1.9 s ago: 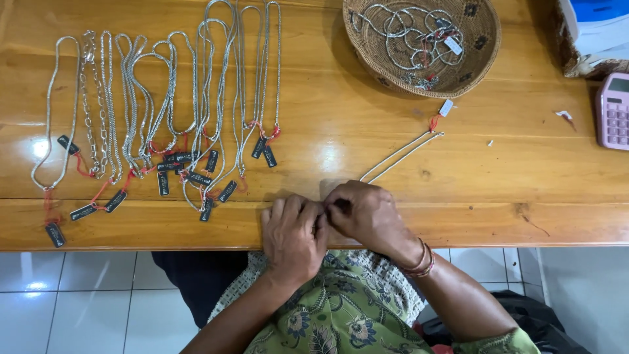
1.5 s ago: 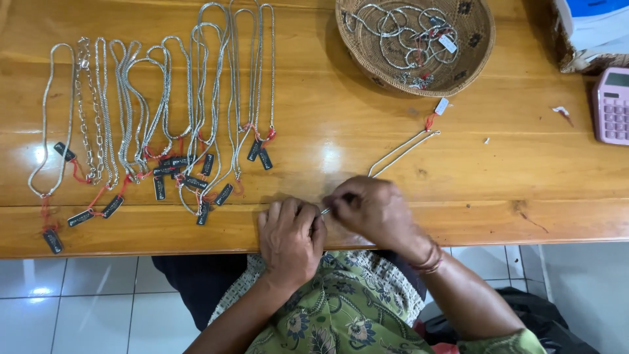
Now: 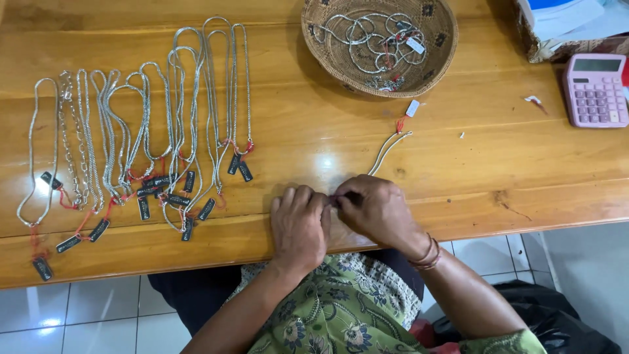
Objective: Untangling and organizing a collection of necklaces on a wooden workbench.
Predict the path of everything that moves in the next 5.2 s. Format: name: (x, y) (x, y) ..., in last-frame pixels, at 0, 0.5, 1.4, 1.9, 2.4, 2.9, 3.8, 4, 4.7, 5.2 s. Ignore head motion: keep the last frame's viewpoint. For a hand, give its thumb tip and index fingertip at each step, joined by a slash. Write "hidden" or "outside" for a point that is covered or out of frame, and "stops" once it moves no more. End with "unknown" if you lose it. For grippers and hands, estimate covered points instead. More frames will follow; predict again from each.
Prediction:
silver chain necklace with white tag: (375, 169) (383, 165) (365, 178) (368, 177) (368, 178) (369, 173) (371, 175) (376, 171) (426, 201) (366, 179)
small maroon polishing cloth: (334, 201) (347, 195) (391, 158) (394, 156) (390, 160) (458, 158) (422, 150) (425, 151) (489, 213) (434, 214)
left hand: (330, 207)/(323, 207) (329, 206)/(324, 209) (329, 206)/(322, 213) (332, 206)/(324, 211) (330, 205)/(328, 211) (323, 207)/(320, 209) (332, 208)/(325, 207) (335, 209)/(329, 204) (417, 168)/(413, 146) (384, 224)/(372, 239)
right hand: (337, 204)/(334, 197) (347, 195)/(341, 190) (395, 161)/(393, 154) (398, 158)/(395, 153) (394, 159)/(394, 162) (473, 155)/(472, 155) (423, 145)/(427, 146) (433, 147)/(432, 148) (503, 211)/(499, 211) (387, 209)/(384, 212)

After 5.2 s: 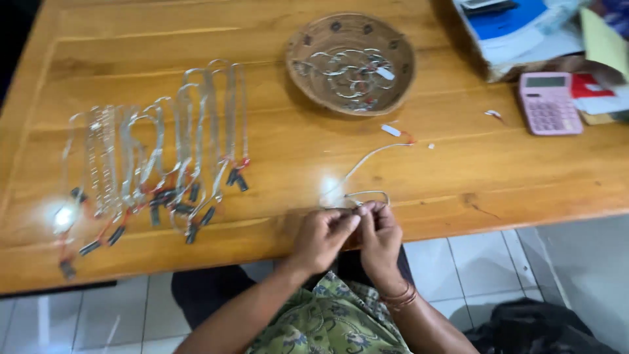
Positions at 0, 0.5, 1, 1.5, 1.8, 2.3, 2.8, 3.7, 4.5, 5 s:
silver chain necklace with white tag: (344, 181) (330, 189) (322, 188) (315, 194) (312, 195) (313, 193) (313, 193) (311, 193) (317, 192) (317, 192)
small maroon polishing cloth: (406, 210) (355, 212) (314, 214) (320, 204) (304, 228) (309, 238) (308, 243) (307, 253) (314, 251) (309, 243)
left hand: (360, 218)/(351, 233) (312, 198)/(322, 198) (309, 225)/(322, 224) (308, 226)/(312, 229) (303, 233)/(310, 231) (302, 241)/(298, 252) (305, 256)/(298, 267) (294, 247)/(288, 259) (302, 247)/(298, 261) (302, 248)/(295, 254)
right hand: (365, 208)/(363, 210) (360, 219)/(352, 206) (319, 218)/(319, 210) (323, 206)/(328, 202) (321, 238)/(303, 225) (313, 243)/(309, 237) (313, 258)/(313, 262) (315, 252)/(310, 252) (319, 248)/(312, 242) (313, 246)/(314, 232)

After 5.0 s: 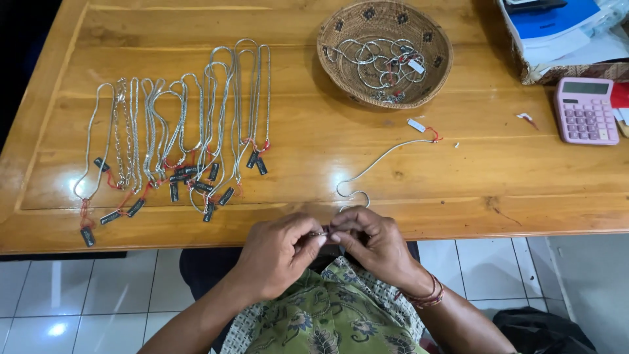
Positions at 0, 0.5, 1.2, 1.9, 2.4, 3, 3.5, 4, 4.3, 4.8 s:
small maroon polishing cloth: (328, 234) (339, 251) (330, 249) (336, 229) (322, 233) (329, 223) (329, 223) (330, 238) (339, 237) (321, 239)
left hand: (323, 237)/(315, 243) (312, 237)/(309, 246) (318, 241)/(309, 251) (314, 241)/(303, 259) (307, 220)/(302, 230) (312, 219)/(301, 234) (316, 223)/(307, 239) (309, 231)/(298, 246) (288, 205)/(293, 218) (322, 200)/(317, 219)
right hand: (333, 237)/(334, 223) (341, 238)/(341, 255) (331, 245)/(323, 238) (342, 233)/(336, 222) (331, 230)/(320, 234) (336, 225)/(322, 209) (336, 227)/(333, 206) (336, 237)/(330, 239) (344, 229)/(336, 239) (324, 229)/(322, 247)

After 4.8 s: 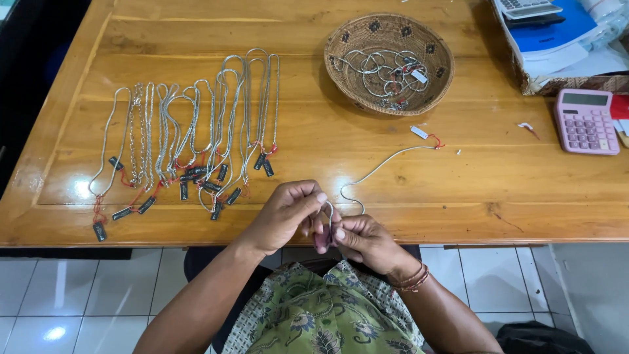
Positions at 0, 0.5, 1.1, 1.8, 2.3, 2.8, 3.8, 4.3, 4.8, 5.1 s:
silver chain necklace with white tag: (344, 189) (344, 191) (347, 198) (342, 216) (348, 198) (345, 202) (347, 208) (350, 190) (356, 206) (355, 195)
small maroon polishing cloth: (325, 237) (332, 221) (332, 231) (333, 236) (348, 209) (339, 221) (341, 229) (345, 214) (348, 222) (354, 208)
left hand: (327, 198)/(323, 216) (330, 201)/(334, 221) (333, 169)/(346, 179) (322, 138)/(334, 157) (330, 186)/(335, 198) (335, 196)/(349, 195) (336, 173)/(335, 180) (352, 194)/(353, 176) (336, 173)/(339, 160) (339, 197)/(352, 201)
right hand: (329, 228)/(326, 245) (338, 214)/(333, 227) (340, 219)/(334, 236) (331, 225)/(327, 242) (357, 203)/(350, 214) (346, 214)/(340, 231) (344, 221)/(336, 232) (350, 202)/(346, 222) (353, 214)/(348, 228) (360, 205)/(355, 217)

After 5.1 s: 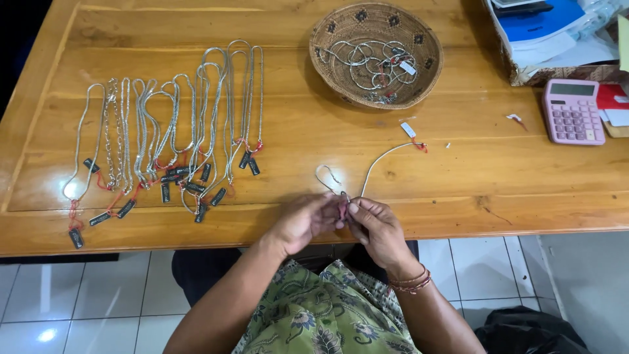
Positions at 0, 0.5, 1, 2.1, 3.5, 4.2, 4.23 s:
silver chain necklace with white tag: (344, 193) (344, 187) (344, 192) (331, 191) (336, 178) (343, 171) (343, 172)
small maroon polishing cloth: (343, 206) (343, 210) (342, 210) (329, 216) (346, 196) (337, 204) (338, 205)
left hand: (328, 195)/(342, 198) (352, 192)/(352, 202) (325, 166)/(342, 172) (327, 158)/(340, 168) (342, 182)/(359, 182) (348, 176)/(357, 169) (349, 176)/(357, 169)
right hand: (349, 203)/(345, 216) (344, 201)/(340, 216) (350, 205)/(341, 218) (335, 210)/(330, 224) (354, 192)/(347, 207) (345, 201)/(336, 213) (344, 199)/(336, 212)

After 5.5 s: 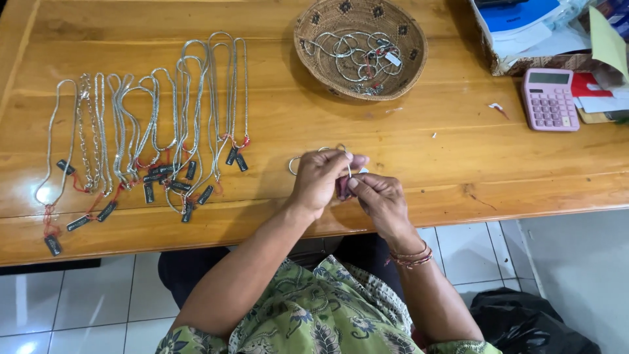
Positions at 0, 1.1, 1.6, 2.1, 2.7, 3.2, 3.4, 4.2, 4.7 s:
silver chain necklace with white tag: (344, 157) (328, 162) (333, 157) (326, 163) stops
small maroon polishing cloth: (345, 187) (347, 197) (340, 205) (345, 185) (341, 189) (338, 188) (336, 191) (332, 195) (331, 223)
left hand: (354, 152)/(363, 157) (355, 172)/(358, 180) (347, 162)/(350, 172) (349, 206)/(352, 211) (344, 204)/(344, 206) (335, 197)/(329, 201) (340, 205)/(338, 207) (328, 208)/(327, 206) (323, 209)/(322, 205)
right hand: (352, 181)/(346, 192) (353, 191)/(350, 201) (348, 202)/(345, 215) (357, 188)/(341, 187) (352, 190)/(344, 206) (352, 198)/(342, 203) (346, 201)/(336, 205) (342, 210)/(334, 193) (334, 218)/(326, 211)

